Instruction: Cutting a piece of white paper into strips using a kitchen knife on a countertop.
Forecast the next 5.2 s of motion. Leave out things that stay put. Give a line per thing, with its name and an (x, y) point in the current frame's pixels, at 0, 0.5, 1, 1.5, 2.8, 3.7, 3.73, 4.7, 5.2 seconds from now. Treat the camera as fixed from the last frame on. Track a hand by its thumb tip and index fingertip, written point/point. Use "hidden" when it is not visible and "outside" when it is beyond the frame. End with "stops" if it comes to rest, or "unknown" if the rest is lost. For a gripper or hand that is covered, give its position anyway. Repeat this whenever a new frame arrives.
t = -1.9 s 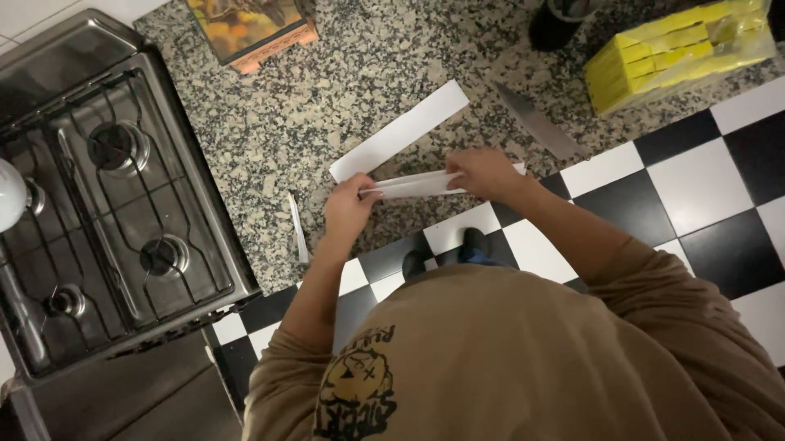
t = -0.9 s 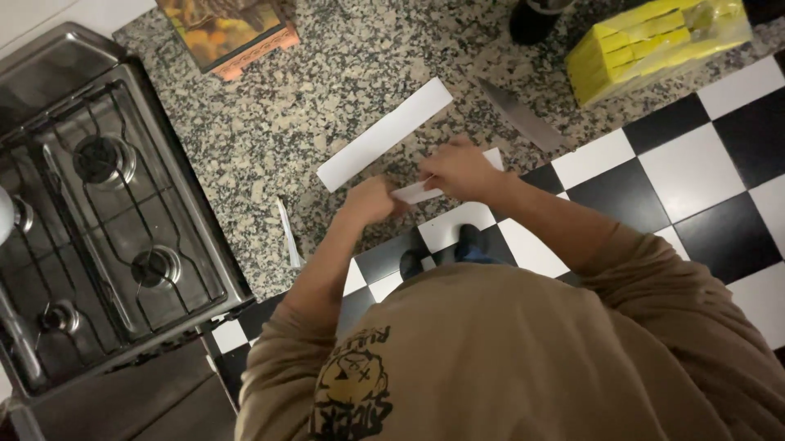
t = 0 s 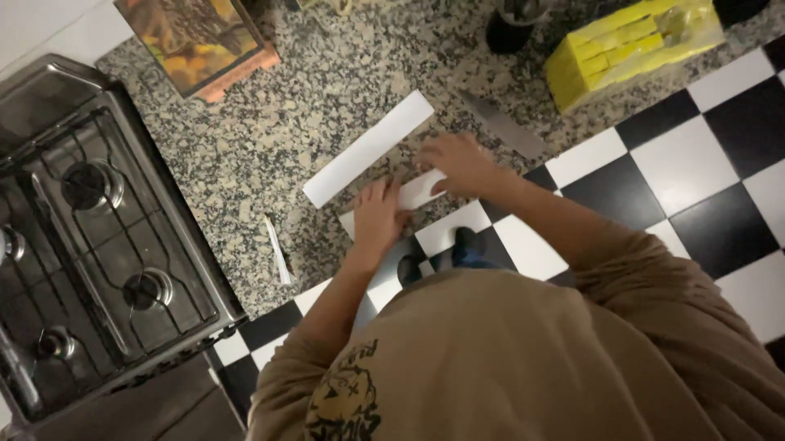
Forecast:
folded white paper strip: (411, 196) (438, 186) (438, 186) (457, 186) (422, 193) (422, 193) (422, 193) (447, 187) (435, 199)
large kitchen knife: (505, 126) (502, 123) (513, 127) (533, 178) (518, 186) (514, 199) (514, 201) (496, 191) (495, 195)
left hand: (409, 213)/(398, 177) (441, 197)/(430, 177) (471, 188)/(457, 164) (468, 188)/(465, 176) (489, 218)/(503, 170) (490, 219)/(505, 167) (490, 219)/(505, 167) (492, 185)/(488, 143) (450, 206)/(464, 177)
right hand: (435, 193)/(421, 166) (510, 146)/(544, 115) (523, 146)/(539, 126) (558, 188)/(558, 184) (531, 190)/(546, 197) (528, 203)/(539, 212) (529, 206)/(539, 213) (508, 194)/(520, 201) (504, 195)/(515, 205)

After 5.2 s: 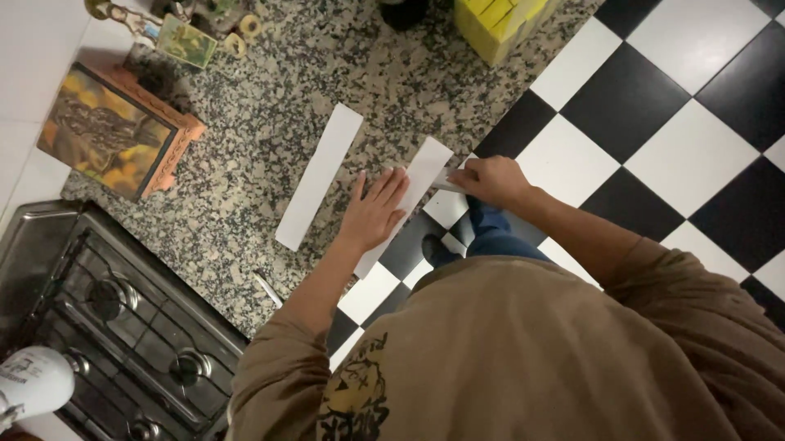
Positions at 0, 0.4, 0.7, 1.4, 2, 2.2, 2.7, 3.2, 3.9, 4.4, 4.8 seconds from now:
large kitchen knife: (446, 181) (442, 180) (448, 186) (438, 195) (432, 216) (427, 215) (420, 216) (421, 227) (403, 240) (396, 256) (389, 263)
left hand: (404, 211)/(406, 179) (409, 209)/(413, 176) (409, 208)/(413, 176) (408, 208)/(413, 178) (406, 207)/(414, 179) (405, 207)/(412, 178) (381, 236)/(387, 208) stops
right hand: (453, 181)/(470, 184) (446, 179)/(466, 182) (458, 189)/(480, 196) (445, 198)/(465, 199) (446, 222)/(464, 220) (440, 219)/(457, 218) (426, 221)/(445, 220) (433, 237)/(452, 236) (412, 245)/(432, 242) (404, 262)/(422, 255) (397, 269)/(412, 260)

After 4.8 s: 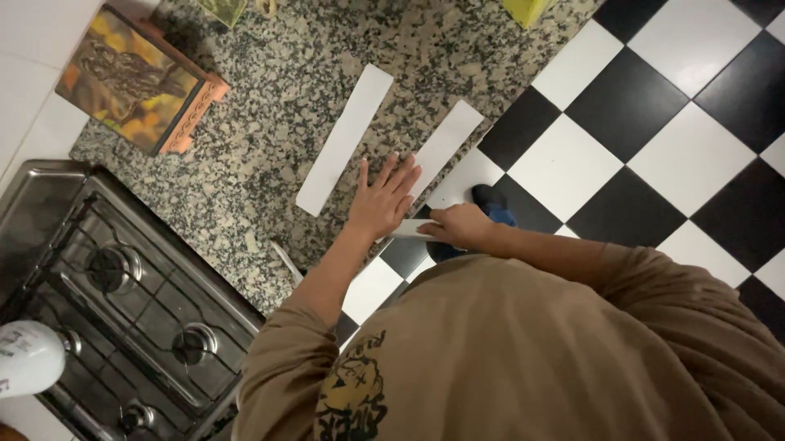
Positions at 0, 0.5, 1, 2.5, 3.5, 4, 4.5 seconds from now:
folded white paper strip: (427, 168) (427, 168) (419, 170) (382, 159) (355, 146) (351, 137) (354, 139)
large kitchen knife: (413, 229) (400, 268) (469, 94) (442, 47) stops
left hand: (411, 197)/(419, 168) (409, 192)/(415, 164) (401, 221)/(366, 193) (326, 215)/(322, 216) (331, 199)/(287, 178) (322, 189)/(298, 180) (323, 188)/(284, 169)
right hand: (425, 231)/(438, 224) (424, 258)/(436, 252) (490, 97)/(499, 94) (411, 98)/(409, 89) (380, 122)/(355, 91) (380, 117)/(367, 96) (383, 111)/(356, 79)

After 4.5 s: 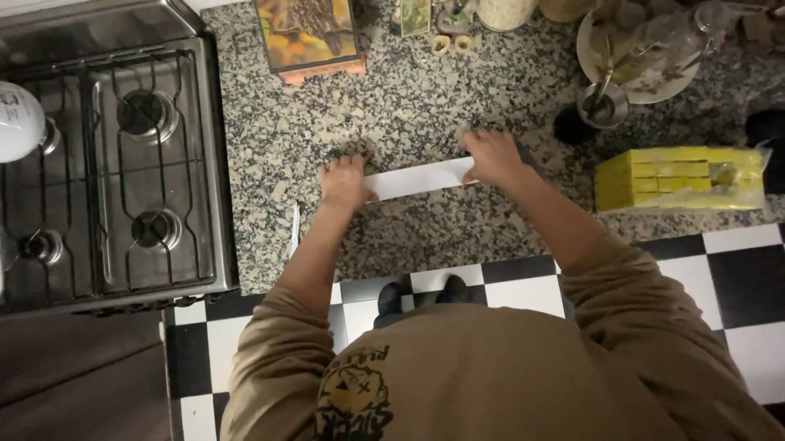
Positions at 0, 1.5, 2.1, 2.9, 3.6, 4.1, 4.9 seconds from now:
folded white paper strip: (416, 179) (417, 185) (414, 185) (414, 175) (413, 171) (421, 157) (421, 157)
left hand: (374, 200)/(358, 162) (380, 197)/(387, 183) (387, 196)/(384, 181) (364, 192)/(358, 185) (382, 236)/(375, 216) (345, 390)/(344, 388) outside
right hand: (466, 186)/(466, 149) (474, 192)/(473, 176) (479, 189)/(478, 176) (487, 179)/(484, 172) (446, 207)/(451, 196) (386, 341)/(388, 333) outside

